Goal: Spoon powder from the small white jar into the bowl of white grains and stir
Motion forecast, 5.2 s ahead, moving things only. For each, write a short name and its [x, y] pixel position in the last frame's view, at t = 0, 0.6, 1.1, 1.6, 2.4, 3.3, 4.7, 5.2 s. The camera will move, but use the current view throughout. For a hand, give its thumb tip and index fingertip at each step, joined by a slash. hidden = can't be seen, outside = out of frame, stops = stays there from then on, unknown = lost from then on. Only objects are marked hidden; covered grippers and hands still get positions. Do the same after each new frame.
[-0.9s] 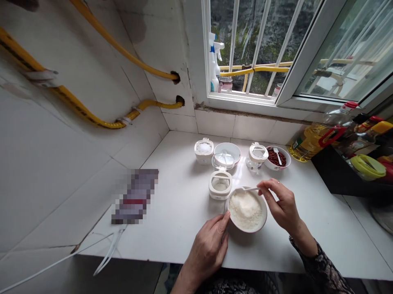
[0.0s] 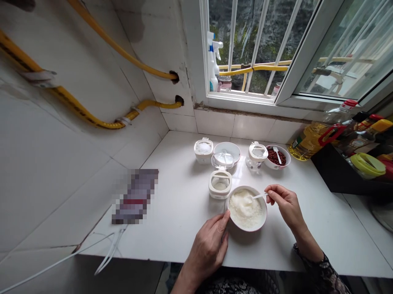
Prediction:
small white plastic spoon: [257, 197] [254, 193] [224, 187] [255, 196] [256, 197] [224, 186] [252, 194] [227, 181]
right hand: [265, 189]/[264, 193] [265, 186]/[264, 188] [240, 187]/[230, 189] [268, 192]/[263, 195] [267, 189]/[265, 192] [240, 188]/[228, 190] [264, 187]/[262, 189] [244, 184]/[235, 185]

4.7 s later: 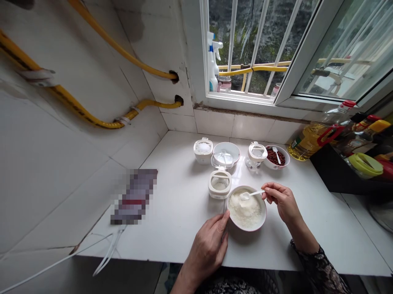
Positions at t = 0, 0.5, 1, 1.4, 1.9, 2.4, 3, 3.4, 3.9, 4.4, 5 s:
small white plastic spoon: [252, 194] [228, 181] [253, 192] [252, 197] [255, 197] [251, 187] [238, 182] [257, 195] [256, 198] [256, 198] [253, 194]
right hand: [264, 187]/[262, 189] [244, 183]/[235, 184] [265, 189]/[261, 192] [261, 192]/[257, 195] [266, 190]/[264, 192] [264, 181]/[262, 183] [255, 182]/[250, 182] [270, 195]/[264, 197] [267, 190]/[264, 193] [267, 190]/[266, 193] [265, 186]/[263, 188]

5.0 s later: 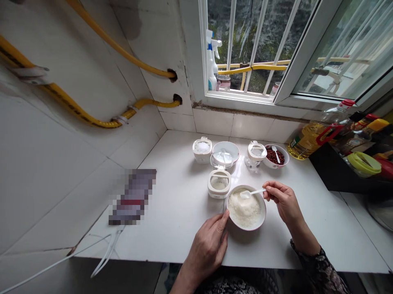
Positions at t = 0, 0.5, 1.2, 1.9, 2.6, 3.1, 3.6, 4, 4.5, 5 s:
small white plastic spoon: [252, 193] [226, 183] [250, 202] [252, 195] [228, 180] [244, 198] [250, 197] [245, 189] [225, 182] [244, 194]
right hand: [264, 185]/[262, 187] [243, 187]/[232, 188] [258, 194]/[255, 198] [263, 186]/[261, 190] [245, 182]/[237, 183] [256, 192]/[251, 195] [259, 188]/[257, 191] [257, 182]/[255, 184] [238, 183]/[229, 186] [256, 190]/[251, 193]

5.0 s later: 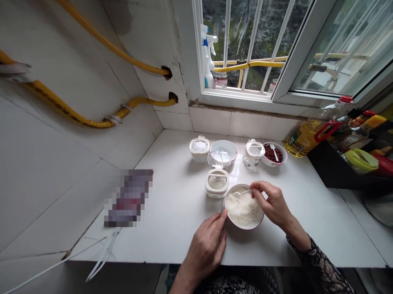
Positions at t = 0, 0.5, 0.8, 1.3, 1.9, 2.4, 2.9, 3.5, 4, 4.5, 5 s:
small white plastic spoon: [243, 193] [248, 193] [248, 195] [230, 177] [250, 191] [254, 199] [255, 197] [224, 182] [249, 189] [250, 199] [249, 197]
right hand: [254, 189]/[250, 192] [258, 185]/[256, 188] [259, 186]/[256, 189] [244, 175]/[238, 176] [263, 185]/[259, 188] [263, 191]/[259, 195] [264, 188]/[263, 190] [237, 183]/[227, 186] [262, 181]/[258, 185] [258, 187]/[254, 192] [258, 186]/[255, 190]

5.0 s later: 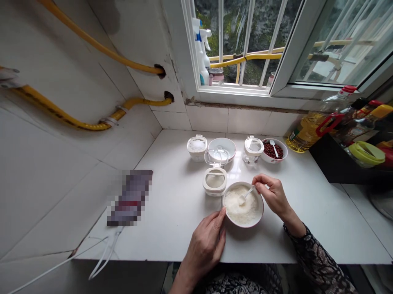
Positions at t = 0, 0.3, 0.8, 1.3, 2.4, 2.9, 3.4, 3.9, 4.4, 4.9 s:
small white plastic spoon: [247, 194] [248, 192] [239, 177] [228, 179] [246, 190] [239, 178] [224, 179] [238, 194] [244, 189] [240, 181]
right hand: [256, 184]/[253, 187] [258, 181]/[255, 185] [251, 173]/[248, 174] [245, 178]/[238, 180] [256, 179]/[252, 181] [249, 173]/[247, 174] [243, 180]/[236, 182] [248, 186]/[243, 190] [254, 178]/[251, 180] [250, 176]/[249, 175]

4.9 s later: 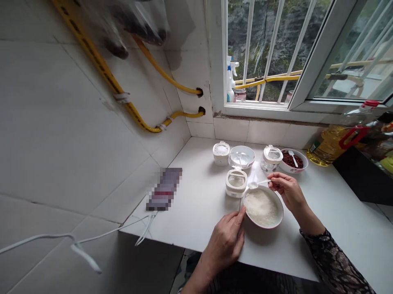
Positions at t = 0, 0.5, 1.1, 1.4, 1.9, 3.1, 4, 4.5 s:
small white plastic spoon: [259, 183] [243, 180] [258, 191] [262, 190] [261, 186] [259, 191] [257, 183] [247, 180]
right hand: [270, 178]/[268, 178] [257, 183]/[250, 186] [268, 185]/[263, 188] [273, 182]/[269, 184] [272, 180]/[269, 180] [269, 186]/[263, 188] [269, 178]/[265, 178] [263, 181]/[255, 182]

